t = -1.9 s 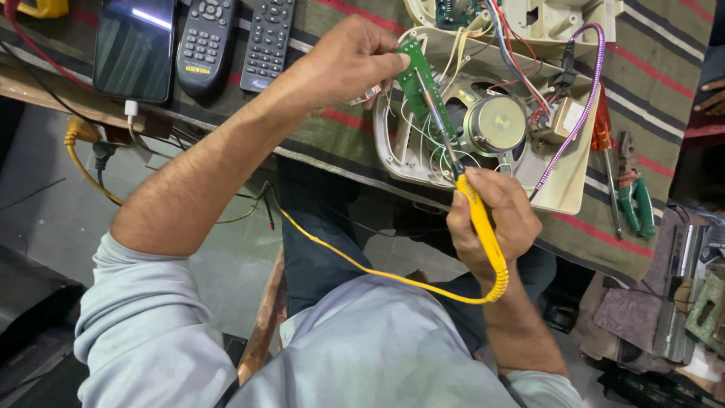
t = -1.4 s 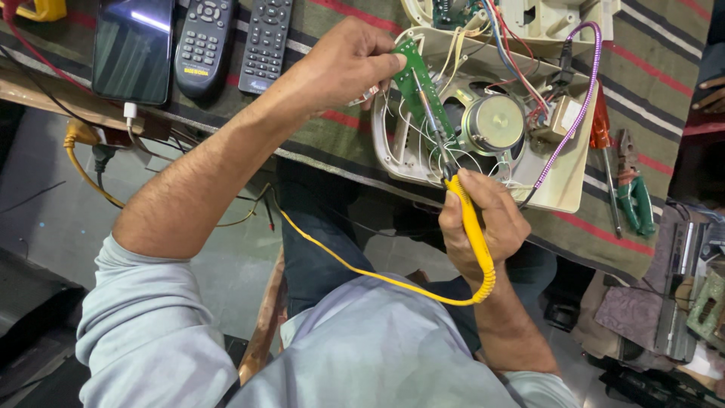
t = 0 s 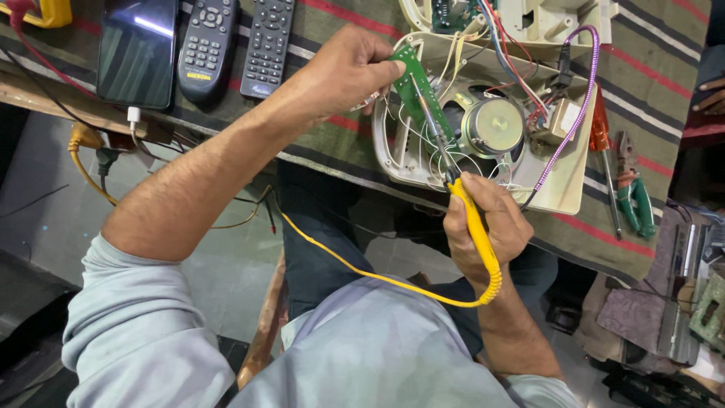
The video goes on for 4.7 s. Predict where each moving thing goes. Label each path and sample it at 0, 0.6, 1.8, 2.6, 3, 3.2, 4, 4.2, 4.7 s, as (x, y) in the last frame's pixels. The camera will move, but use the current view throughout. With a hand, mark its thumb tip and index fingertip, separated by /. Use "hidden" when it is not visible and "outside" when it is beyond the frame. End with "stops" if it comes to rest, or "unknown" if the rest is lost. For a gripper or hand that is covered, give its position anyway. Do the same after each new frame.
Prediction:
yellow soldering iron: (458, 188) (466, 195) (491, 205) (475, 135) (513, 139) (530, 131) (551, 182) (551, 183) (566, 155)
long green circuit board: (423, 97) (421, 98) (395, 127) (401, 144) (447, 162) (463, 158) (467, 183) (468, 183) (505, 174)
small red and white solder wire spool: (365, 102) (358, 99) (332, 124) hidden hidden hidden hidden hidden hidden
left hand: (404, 68)/(409, 80) (403, 71)/(403, 86) (367, 106)/(395, 99) (382, 130)/(403, 107) (437, 168)/(453, 123) (445, 165)/(456, 135) (465, 204)/(481, 179) (464, 208)/(481, 181) (488, 189)/(505, 157)
right hand: (457, 194)/(468, 176) (471, 202)/(480, 182) (477, 227)/(503, 200) (428, 160)/(463, 132) (480, 161)/(496, 147) (500, 156)/(513, 147) (527, 198)/(541, 191) (527, 200)/(541, 193) (547, 179)/(563, 164)

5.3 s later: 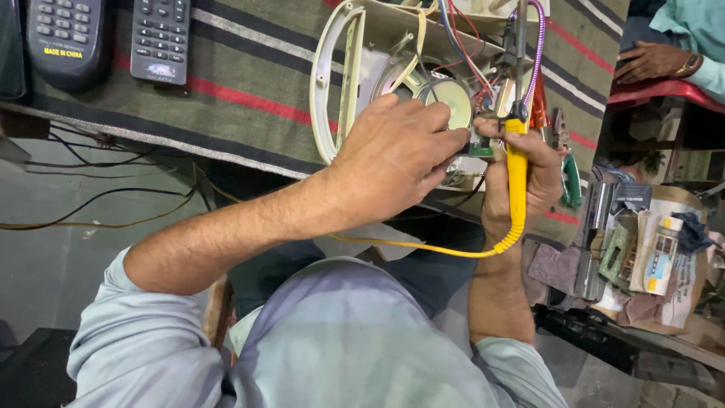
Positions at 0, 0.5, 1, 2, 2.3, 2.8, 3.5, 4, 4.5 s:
yellow soldering iron: (517, 127) (516, 129) (509, 136) (506, 186) (463, 209) (482, 213) (470, 200) (474, 195) (466, 201)
long green circuit board: (473, 151) (471, 152) (466, 156) (390, 110) (379, 117) (368, 112) (369, 110) stops
left hand: (445, 170)/(461, 142) (445, 169)/(452, 144) (437, 172)/(462, 142) (404, 98)/(411, 80) (396, 104)/(403, 87) (386, 100)/(393, 85) (389, 98)/(398, 86) stops
right hand: (499, 155)/(513, 137) (497, 151)/(513, 139) (492, 158)/(504, 145) (511, 226)/(527, 183) (467, 226)/(476, 205) (480, 226)/(492, 212) (465, 212)/(477, 201) (471, 205)/(481, 194) (460, 214)/(471, 205)

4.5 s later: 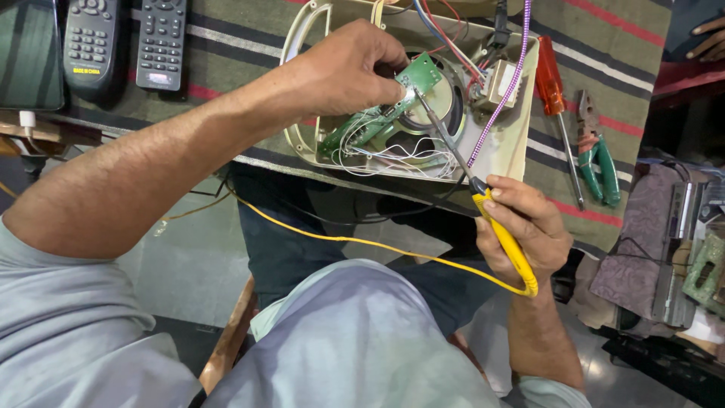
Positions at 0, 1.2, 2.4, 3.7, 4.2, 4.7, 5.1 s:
yellow soldering iron: (484, 199) (476, 203) (496, 199) (509, 177) (496, 194) (477, 202) (468, 205)
right hand: (478, 214)/(488, 204) (471, 219)/(480, 209) (495, 212)/(505, 200) (520, 193)/(523, 173) (497, 207)/(506, 194) (471, 218)/(479, 209) (461, 218)/(466, 212)

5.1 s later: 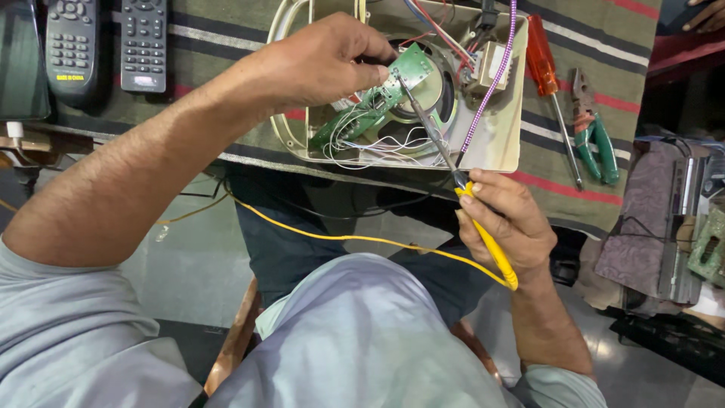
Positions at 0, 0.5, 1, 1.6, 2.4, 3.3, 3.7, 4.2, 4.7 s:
yellow soldering iron: (466, 193) (457, 195) (458, 194) (459, 194) (467, 199) (506, 192) (523, 190) (535, 177) (476, 80)
small red and white solder wire spool: (343, 103) (342, 104) (340, 105) (341, 105) (342, 104) (340, 90) (273, 71) (320, 92) (319, 104)
left hand: (388, 80)/(401, 75) (389, 78)/(400, 73) (390, 79)/(400, 76) (389, 80)/(400, 75) (389, 81)/(403, 76) (384, 64)/(393, 43) (328, 80)/(322, 59) (356, 95)/(346, 84) (365, 103)/(372, 98)
right hand: (459, 206)/(464, 199) (453, 205)/(452, 206) (454, 204)/(455, 202) (454, 204)/(454, 204) (461, 210)/(464, 209) (502, 212)/(520, 194) (530, 221)/(548, 187) (531, 221)/(549, 183) (402, 126)/(428, 107)

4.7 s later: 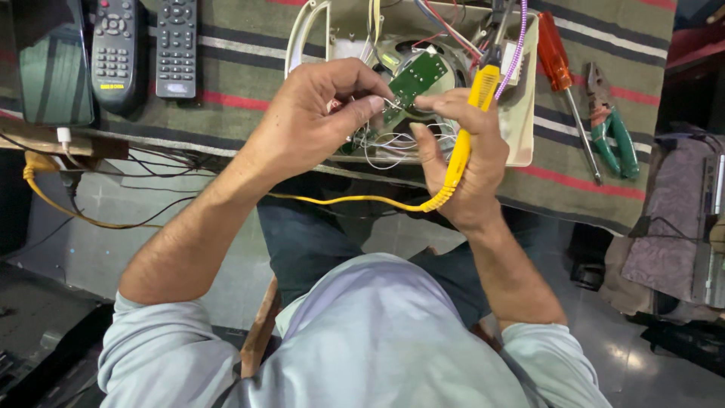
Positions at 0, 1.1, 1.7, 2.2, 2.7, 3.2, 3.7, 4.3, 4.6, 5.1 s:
yellow soldering iron: (488, 77) (530, 76) (520, 195) (473, 206) (471, 200) (472, 198) (472, 198) (468, 200) (468, 200) (474, 194)
small red and white solder wire spool: (335, 107) hidden hidden hidden (363, 93) (364, 93) hidden hidden hidden hidden
left hand: (379, 104)/(387, 99) (400, 105)/(392, 96) (399, 92)/(396, 84) (393, 89)/(388, 84) stops
right hand: (416, 126)/(441, 106) (459, 124)/(479, 112) (519, 225)/(517, 194) (472, 215)/(487, 201) (467, 211)/(483, 196) (464, 213)/(477, 198) (462, 213)/(474, 200) (453, 212)/(461, 207) (451, 213)/(460, 207) (458, 213)/(471, 198)

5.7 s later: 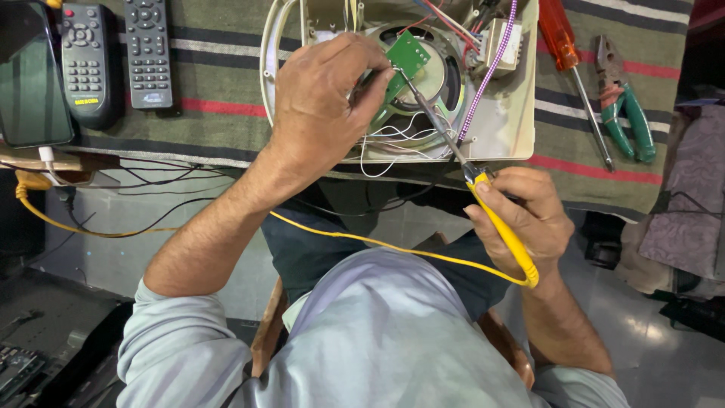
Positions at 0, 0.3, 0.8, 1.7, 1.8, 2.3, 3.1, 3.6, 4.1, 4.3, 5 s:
yellow soldering iron: (478, 182) (479, 182) (484, 183) (556, 174) (559, 172) (570, 165) (577, 165) (581, 165) (582, 162) stops
right hand: (464, 204)/(480, 185) (468, 204)/(484, 185) (475, 205)/(490, 185) (565, 202)/(575, 168) (572, 199)/(580, 167) (584, 193)/(589, 161) (593, 191)/(597, 161) (600, 192)/(600, 164) (602, 188)/(599, 163) stops

